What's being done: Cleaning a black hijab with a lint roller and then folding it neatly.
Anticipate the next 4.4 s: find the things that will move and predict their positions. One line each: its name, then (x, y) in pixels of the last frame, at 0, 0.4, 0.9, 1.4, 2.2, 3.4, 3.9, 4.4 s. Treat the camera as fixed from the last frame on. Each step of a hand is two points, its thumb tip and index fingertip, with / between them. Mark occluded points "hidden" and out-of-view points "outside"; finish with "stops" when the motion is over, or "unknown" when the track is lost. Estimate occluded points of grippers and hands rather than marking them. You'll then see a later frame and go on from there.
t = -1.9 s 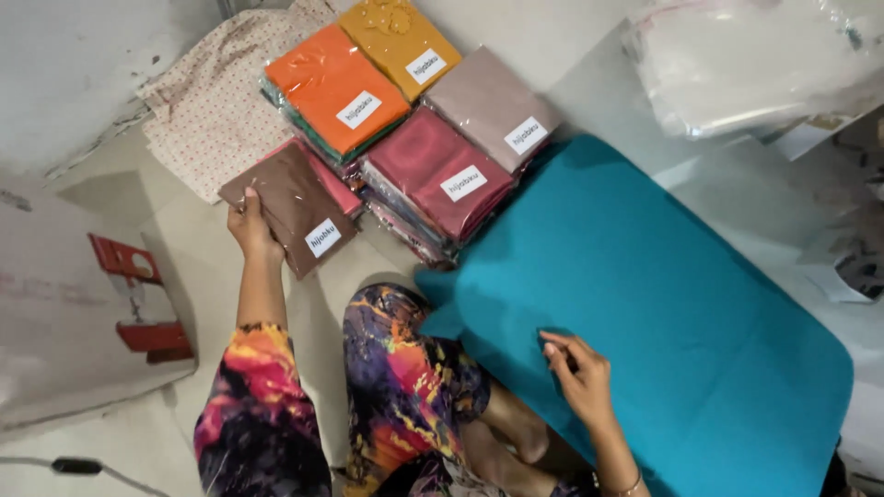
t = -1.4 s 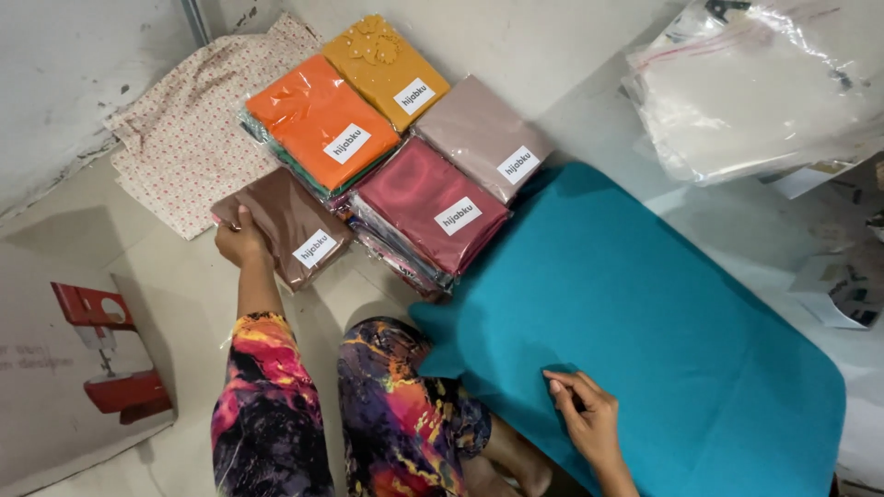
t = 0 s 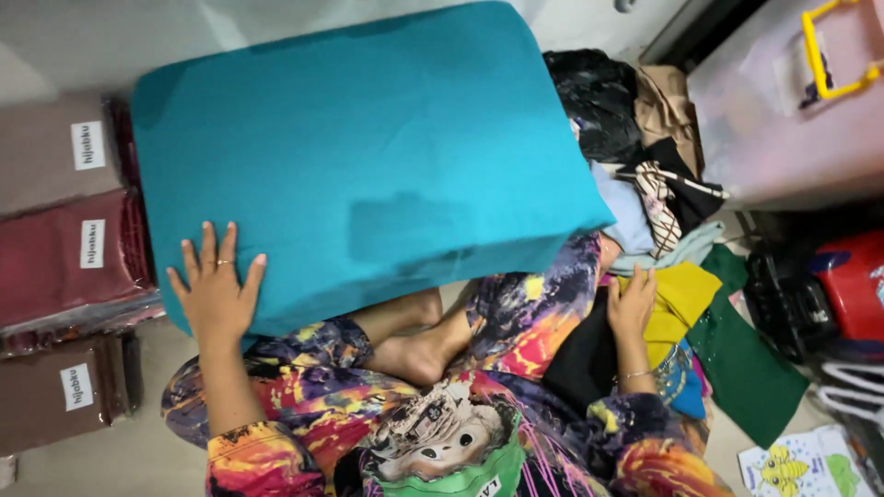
black hijab: (583, 359) (577, 363) (579, 371) (799, 237) (385, 212) (440, 208) (355, 225) (386, 210)
left hand: (264, 260)/(234, 229) (253, 255)/(218, 226) (246, 262)/(218, 233) (353, 258)/(330, 211) (256, 208)/(255, 199) (199, 259)/(208, 225) outside (263, 245)/(264, 210)
right hand: (606, 279)/(629, 265) (603, 302)/(612, 315) (629, 313)/(624, 321) (817, 276)/(808, 267) (491, 112)/(491, 107) (628, 106)/(630, 84) (584, 12)/outside (457, 206)/(446, 174)

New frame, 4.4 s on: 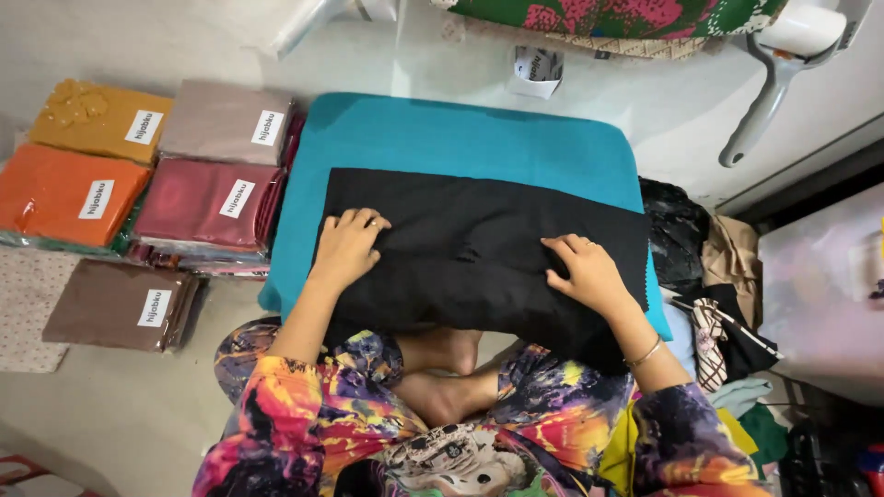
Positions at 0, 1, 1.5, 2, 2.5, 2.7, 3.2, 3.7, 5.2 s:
black hijab: (483, 260) (475, 267) (438, 421) (476, 272) (465, 197) (468, 216) (458, 216) (449, 228) (438, 219)
left hand: (372, 255)/(384, 228) (300, 181)/(299, 174) (67, 289)/(45, 293) (177, 149)/(176, 135) (308, 84)/(304, 104) (322, 108)/(315, 113) (322, 188)/(296, 192) (283, 280)/(267, 264) (343, 184)/(325, 163)
right hand: (547, 276)/(545, 245) (680, 256)/(665, 220) unknown

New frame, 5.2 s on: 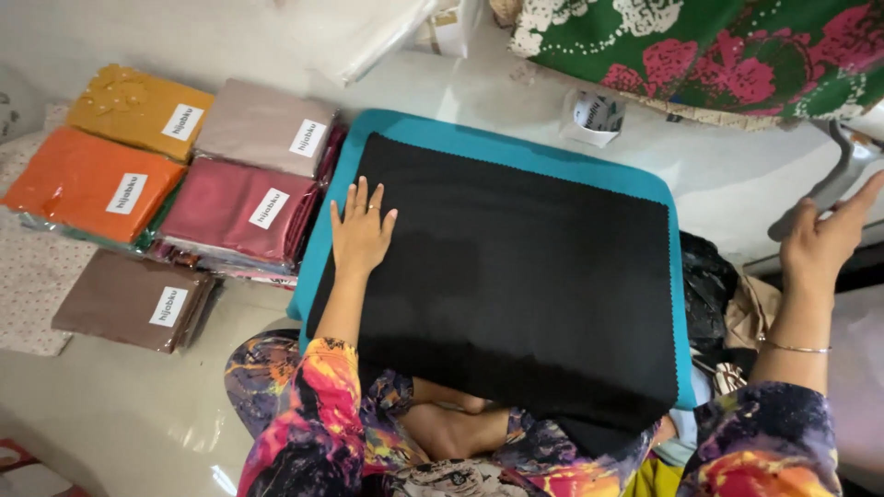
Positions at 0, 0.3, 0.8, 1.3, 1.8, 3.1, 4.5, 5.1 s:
lint roller with gray handle: (856, 159) (854, 232) (429, 238) (397, 187) (482, 168) (629, 314) (410, 161) (397, 222)
left hand: (393, 212)/(376, 188) (387, 211)/(369, 188) (356, 196)/(349, 167) (358, 200)/(333, 164) (403, 211)/(387, 184) (400, 216)/(382, 190) (341, 200)/(336, 172) (326, 204)/(317, 173)
right hand: (814, 204)/(880, 176) (833, 238)/(856, 224) (447, 272)/(440, 241) (401, 220)/(402, 192) (479, 202)/(486, 173) (620, 350)/(638, 324) (423, 196)/(419, 166) (410, 260)/(405, 224)

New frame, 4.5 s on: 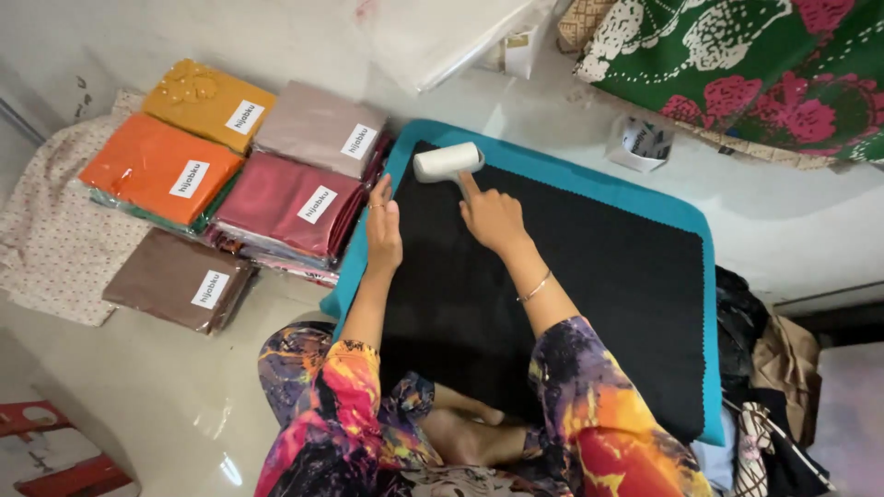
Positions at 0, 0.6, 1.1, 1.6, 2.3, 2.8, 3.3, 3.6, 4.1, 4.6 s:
black hijab: (559, 276) (559, 276) (559, 276) (559, 276) (559, 276) (559, 276) (538, 307) (534, 304) (547, 314) (533, 361)
lint roller with gray handle: (457, 174) (440, 231) (473, 305) (665, 285) (860, 279) outside outside stops
left hand: (391, 203)/(388, 177) (377, 206)/(371, 176) (433, 222)/(426, 191) (447, 232)/(434, 202) (446, 230)/(430, 198) (434, 225)/(420, 198) (406, 194)/(398, 181) (410, 187)/(406, 179) (395, 219)/(396, 204) (392, 302)/(377, 293)
right hand: (467, 208)/(466, 179) (450, 268)/(449, 234) (490, 345)/(491, 303) (649, 319)/(669, 295) (807, 326)/(867, 304) outside (705, 299)/(721, 291) (679, 292)/(704, 290) (741, 321)/(746, 306) (727, 436)/(707, 424)

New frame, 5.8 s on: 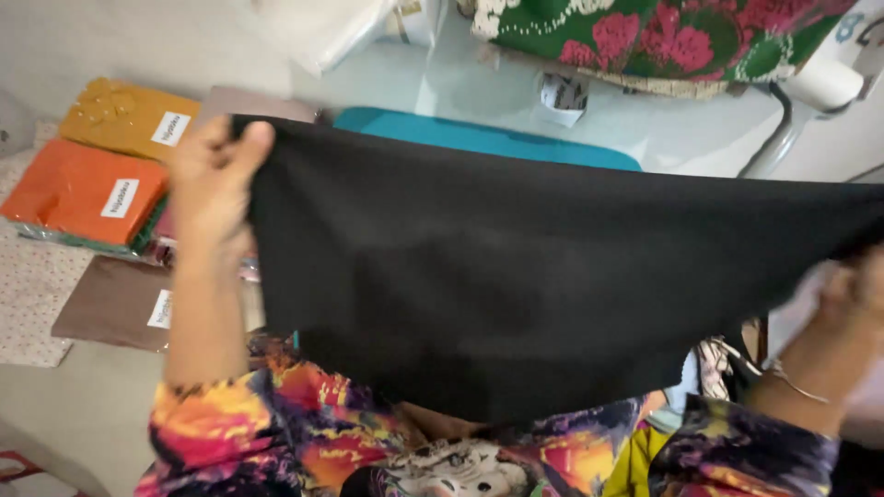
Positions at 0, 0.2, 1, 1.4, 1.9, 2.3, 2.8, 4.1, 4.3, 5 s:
black hijab: (497, 276) (495, 240) (483, 251) (484, 255) (483, 240) stops
lint roller with gray handle: (798, 113) (798, 113) (798, 113) (798, 113) (798, 113) (798, 119) (546, 173) (391, 165) (408, 211) (481, 207)
left hand: (263, 136)/(249, 149) (307, 115)/(311, 118) (344, 136)/(335, 126) (351, 147)/(337, 136) (330, 196)/(314, 167) (327, 195)/(318, 177) (347, 191)/(344, 174) (363, 194)/(351, 170) (367, 196)/(349, 169) (377, 202)/(349, 175)
right hand: outside/(856, 217) (771, 166)/(786, 166) (637, 170)/(642, 161) (628, 198)/(637, 180) (722, 204)/(712, 191) (763, 151)/(817, 127) (560, 214)/(575, 183) (406, 193)/(402, 165) (422, 242)/(419, 208) (488, 237)/(493, 209)

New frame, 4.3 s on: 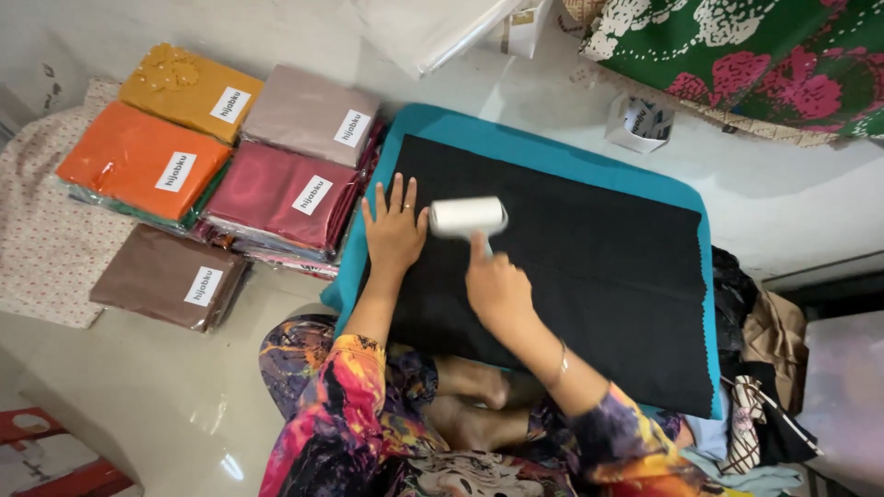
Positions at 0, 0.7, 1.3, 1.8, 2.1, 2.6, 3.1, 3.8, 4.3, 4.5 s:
black hijab: (550, 273) (550, 273) (550, 273) (550, 273) (550, 273) (550, 273) (544, 277) (540, 265) stops
lint roller with gray handle: (472, 232) (546, 236) (604, 254) (644, 288) (680, 227) (672, 410) (673, 360) (500, 281) (424, 267) (505, 295)
left hand: (427, 208)/(413, 179) (436, 216)/(410, 184) (432, 218)/(409, 186) (432, 217)/(409, 184) (432, 215)/(409, 183) (421, 222)/(395, 191) (371, 303)/(348, 301) (353, 314)/(344, 314) (352, 319)/(336, 311) (354, 322)/(344, 316)
right hand: (480, 265)/(482, 230) (548, 268)/(556, 239) (601, 283)/(609, 260) (636, 321)/(649, 298) (669, 251)/(685, 232) (654, 461)/(681, 425) (699, 408)/(693, 369) (541, 296)/(517, 278) (468, 282)/(440, 264) (551, 319)/(525, 299)

